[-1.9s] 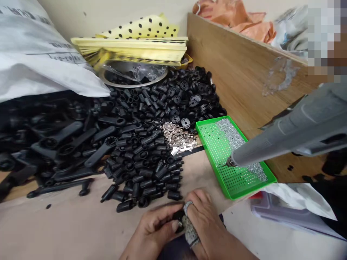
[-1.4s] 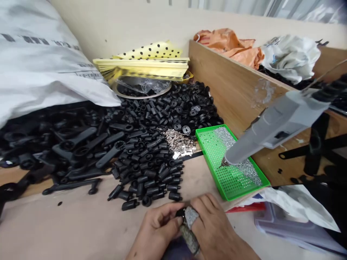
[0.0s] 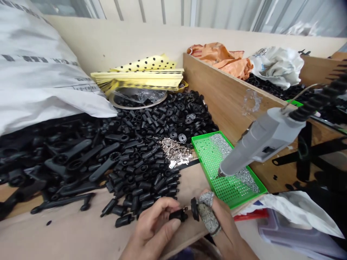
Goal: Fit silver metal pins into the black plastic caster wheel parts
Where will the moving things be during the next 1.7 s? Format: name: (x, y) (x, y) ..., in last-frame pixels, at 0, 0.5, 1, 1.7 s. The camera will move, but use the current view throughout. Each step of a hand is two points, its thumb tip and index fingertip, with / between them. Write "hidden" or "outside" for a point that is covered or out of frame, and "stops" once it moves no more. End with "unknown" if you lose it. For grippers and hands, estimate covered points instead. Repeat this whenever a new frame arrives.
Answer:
black cylindrical plastic shaft: (178, 215) (181, 209) (179, 203) hidden
black round plastic wheel cap: (195, 209) (191, 209) (189, 202) (188, 200)
left hand: (177, 218)/(180, 210) (181, 209)/(183, 206) (177, 206)/(183, 207) (168, 206)/(182, 208)
right hand: (201, 207)/(198, 213) (199, 208)/(192, 216) (195, 203)/(189, 200) (187, 196)/(183, 209)

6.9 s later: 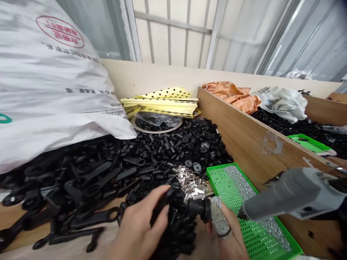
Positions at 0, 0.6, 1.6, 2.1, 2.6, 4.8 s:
black round plastic wheel cap: hidden (209, 206) (206, 212) (203, 213) (202, 213) hidden
black plastic lever arm: (164, 202) (195, 221) (194, 236) (190, 238) (190, 239) (218, 258)
grey electric screwdriver: (290, 194) (290, 194) (290, 194) (290, 194) (290, 194) (281, 189)
left hand: (163, 204)/(168, 187) (197, 233)/(199, 200) (200, 226)/(204, 202) (198, 225)/(202, 201) (196, 225)/(203, 205) (228, 229)/(227, 234)

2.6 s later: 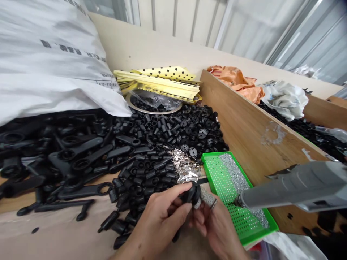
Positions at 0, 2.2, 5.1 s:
black plastic lever arm: (183, 215) (206, 232) (217, 233)
grey electric screwdriver: (306, 186) (316, 182) hidden
left hand: (190, 203)/(197, 186) (219, 208)/(216, 213) (232, 219)/(229, 221)
right hand: (201, 189)/(196, 208) (273, 193)/(270, 170) unknown

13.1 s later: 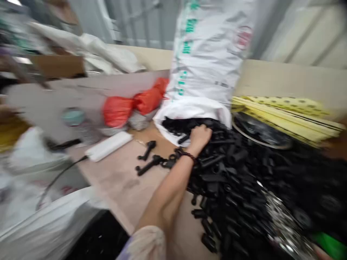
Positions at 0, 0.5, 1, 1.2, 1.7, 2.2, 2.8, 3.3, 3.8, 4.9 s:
handful of black plastic lever arms: (205, 130) (217, 129) (215, 137) stops
left hand: (211, 134)/(209, 130) (239, 135)/(225, 134) outside/(281, 259) (292, 250)/(283, 249) (299, 240)/(293, 243) outside (306, 241)/(304, 251) (307, 244)/(308, 257) outside/(346, 254) (341, 235)/(338, 242)

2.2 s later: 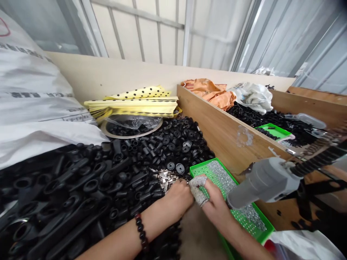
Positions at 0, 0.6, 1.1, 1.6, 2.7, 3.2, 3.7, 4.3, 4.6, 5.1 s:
black round plastic wheel cap: hidden hidden hidden hidden (166, 197) (166, 215) (167, 223) (179, 239) (176, 252) outside
silver metal pin: hidden hidden hidden hidden (175, 199) (170, 212) (175, 224) (181, 242) outside outside
left hand: (188, 198)/(190, 204) (179, 192)/(181, 200) (182, 191)/(185, 200) (188, 175)/(188, 182) (168, 186)/(177, 186) (165, 222)/(177, 193) (168, 226)/(179, 202) (181, 239)/(184, 216) (182, 255)/(182, 232) outside/(187, 243)
right hand: (199, 192)/(192, 190) (202, 203)/(194, 201) (207, 201)/(199, 196) (194, 191)/(193, 197) (192, 209)/(183, 216) (193, 220)/(186, 233) (194, 231)/(184, 241) (201, 240)/(186, 227) (201, 256)/(184, 256) outside

